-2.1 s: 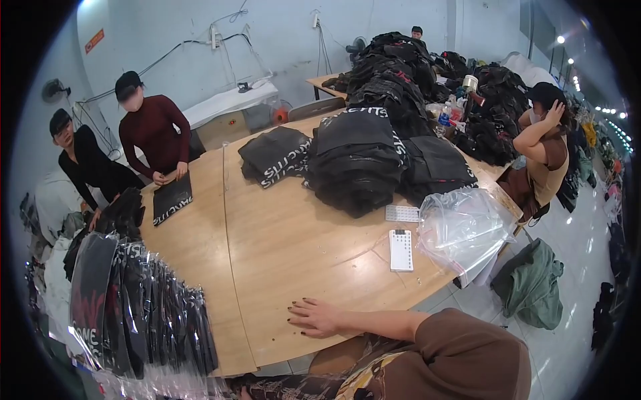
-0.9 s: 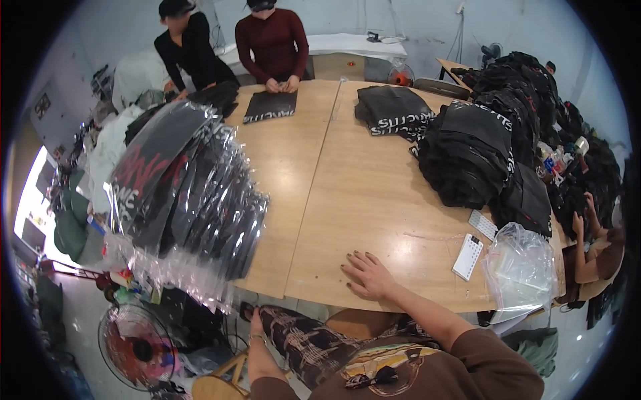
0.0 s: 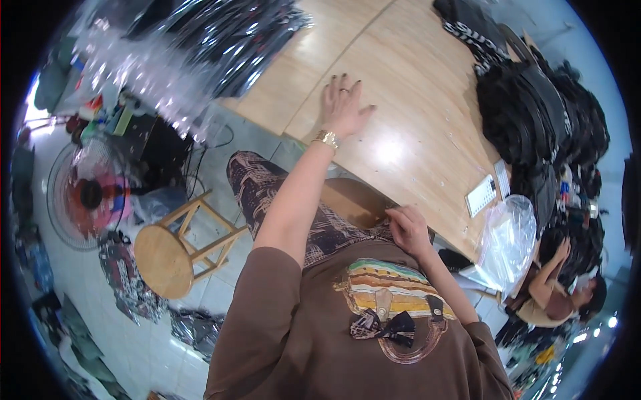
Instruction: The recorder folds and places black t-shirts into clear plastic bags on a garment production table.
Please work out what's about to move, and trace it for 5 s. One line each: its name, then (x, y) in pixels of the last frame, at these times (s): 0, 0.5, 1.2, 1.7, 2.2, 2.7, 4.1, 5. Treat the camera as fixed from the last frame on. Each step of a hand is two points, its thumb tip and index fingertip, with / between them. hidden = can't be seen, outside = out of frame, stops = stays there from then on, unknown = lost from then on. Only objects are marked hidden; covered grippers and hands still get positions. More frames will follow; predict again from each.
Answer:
round wooden stool: (354, 203) (346, 203) (336, 239) (371, 235) (384, 229) (393, 226) stops
left hand: (374, 107)/(362, 83) (363, 107)/(356, 80) (329, 112)/(325, 83) (352, 109)/(342, 81) (347, 113)/(336, 84) (362, 109)/(345, 84) (299, 151)/(299, 146) (300, 143)/(307, 146)
right hand: (393, 223)/(389, 213) (371, 218)/(378, 214) (350, 231)/(349, 223) (381, 234)/(377, 230) (408, 241)/(395, 238) (444, 212)/(455, 196) (463, 207)/(473, 191) (462, 211)/(474, 196)

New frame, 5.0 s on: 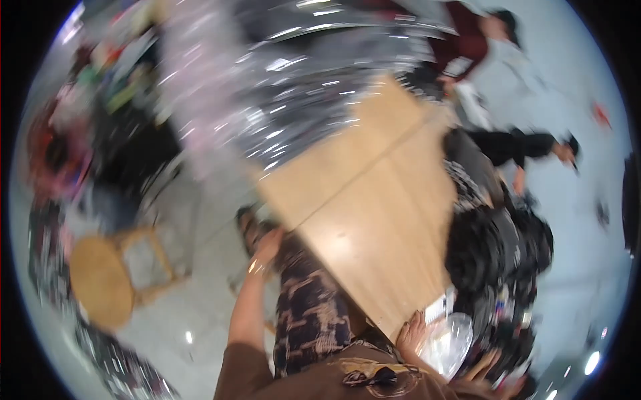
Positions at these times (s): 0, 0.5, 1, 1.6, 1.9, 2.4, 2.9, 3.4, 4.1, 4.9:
folded black t-shirt with white lettering: (506, 240) (506, 240) (506, 240) (506, 240) (506, 240) (506, 240) (506, 240) (506, 240) (506, 242) (447, 253)
left hand: (282, 228)/(285, 231) (264, 223)/(269, 221) (296, 249)/(293, 249) (330, 226)/(347, 199) (324, 226)/(338, 198) (320, 221)/(332, 194) (324, 219)/(337, 194) (463, 203)/(461, 200) (484, 217)/(475, 210) (405, 224)/(404, 213)
right hand: (409, 324)/(422, 312) (395, 321)/(410, 311) (393, 322)/(407, 312) (386, 325)/(400, 314) (384, 330)/(396, 318) (380, 328)/(391, 316) (386, 324)/(398, 314) (487, 290)/(488, 289) (496, 271)/(488, 272) (422, 287)/(425, 283)

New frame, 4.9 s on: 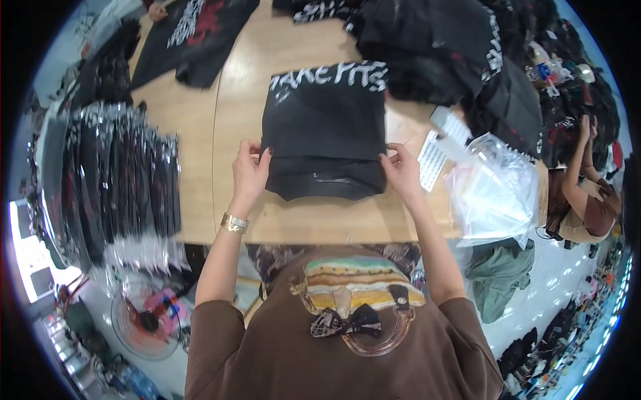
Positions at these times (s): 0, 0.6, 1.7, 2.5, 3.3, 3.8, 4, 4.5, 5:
folded black t-shirt with white lettering: (325, 130) (310, 141) (310, 125) (324, 143) stops
clear plastic bag: hidden hidden hidden (505, 197) (488, 191) (504, 179) (507, 184) (506, 182) (492, 189)
left hand: (271, 147)/(261, 141) (293, 158)/(291, 151) (304, 141)/(297, 140) (312, 188)/(308, 156) (439, 227)/(450, 220) (474, 221)/(485, 209) (481, 230)/(503, 202) (501, 205)/(500, 207) (480, 228)/(490, 210)
right hand: (386, 155)/(390, 144) (334, 159)/(333, 153) (324, 136)/(319, 124) (493, 189)/(512, 190) (506, 234)/(504, 239) (520, 204)/(517, 200) (515, 204)/(511, 200) (514, 216)/(509, 204) (517, 209)/(512, 209)

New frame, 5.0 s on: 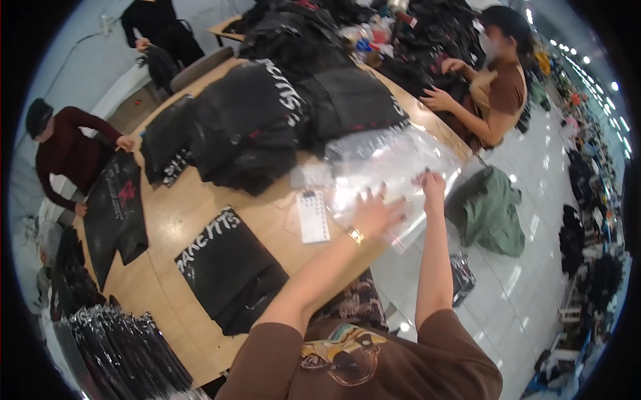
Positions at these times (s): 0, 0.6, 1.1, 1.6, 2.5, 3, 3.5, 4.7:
folded black t-shirt with white lettering: (231, 270) (231, 270) (231, 270) (248, 298) (250, 292) stops
clear plastic bag: (391, 180) (370, 167) (199, 207) (190, 277) (209, 268) (224, 271) (215, 267) (223, 271)
left hand: (402, 220)/(401, 198) (326, 215)/(318, 200) (251, 292)/(223, 277) (222, 278)/(219, 265) (192, 299)/(178, 296) (243, 301)/(224, 274) (230, 318)/(227, 307) (227, 300)/(225, 298)
right hand: (425, 171)/(421, 176) (403, 83)/(390, 84) (198, 155)/(202, 162) (175, 229)/(175, 242) (268, 245)/(267, 246) (266, 233)/(263, 231) (272, 243)/(284, 249) (270, 247)/(279, 220)

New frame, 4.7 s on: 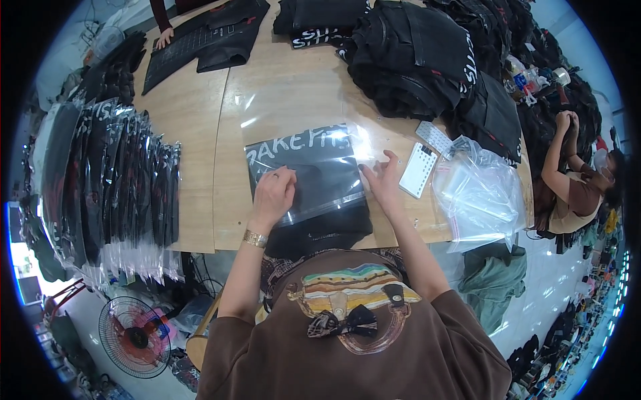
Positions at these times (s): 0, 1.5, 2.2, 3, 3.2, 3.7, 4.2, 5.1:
folded black t-shirt with white lettering: (309, 190) (309, 190) (309, 190) (309, 190) (309, 190) (309, 190) (309, 190) (294, 151)
clear plastic bag: (306, 155) (302, 122) (304, 94) (290, 98) (292, 91) (285, 102) (289, 125) (293, 140)
left hand: (289, 184)/(290, 181) (256, 155)/(251, 136) (262, 142)/(264, 121) (243, 148)/(248, 138) (250, 155)/(253, 144) (249, 158)/(241, 159) (243, 181)/(249, 192) (246, 191)/(250, 200)
right hand: (362, 167)/(386, 151) (357, 155)/(362, 141) (355, 139)/(362, 126) (269, 155)/(268, 152) (272, 145)/(274, 143) (342, 135)/(345, 131) (355, 154)/(354, 158) (361, 161)/(361, 166)

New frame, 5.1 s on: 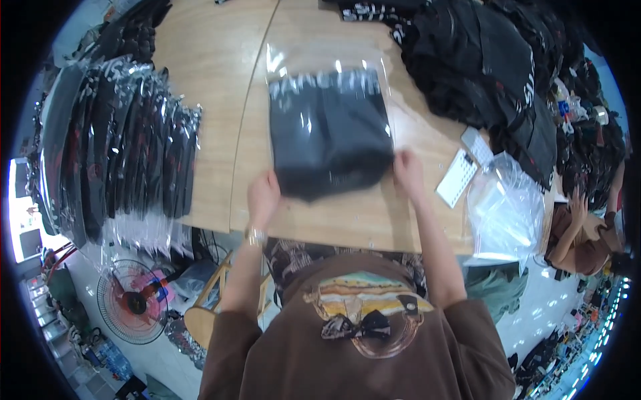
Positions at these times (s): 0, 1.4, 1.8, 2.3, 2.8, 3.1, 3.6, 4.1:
folded black t-shirt with white lettering: (330, 133) (332, 125) (332, 125) (332, 125) (332, 125) (332, 125) (342, 118) (351, 68)
clear plastic bag: (330, 120) (338, 130) (338, 130) (332, 133) (336, 132) (332, 135) (348, 119) (357, 76)
left hand: (270, 167)/(274, 177) (300, 208)/(300, 220) (298, 204)/(301, 215) (282, 210)/(283, 219) (277, 193)/(279, 190) (271, 198)/(273, 196) (170, 79)/(171, 68) (196, 119)/(196, 111)
right hand: (398, 155)/(396, 159) (311, 216)/(311, 209) (312, 216)/(311, 211) (570, 252)/(568, 250) (418, 180)/(416, 171) (407, 183)/(404, 180) (515, 74)/(507, 64) (503, 110)/(500, 103)

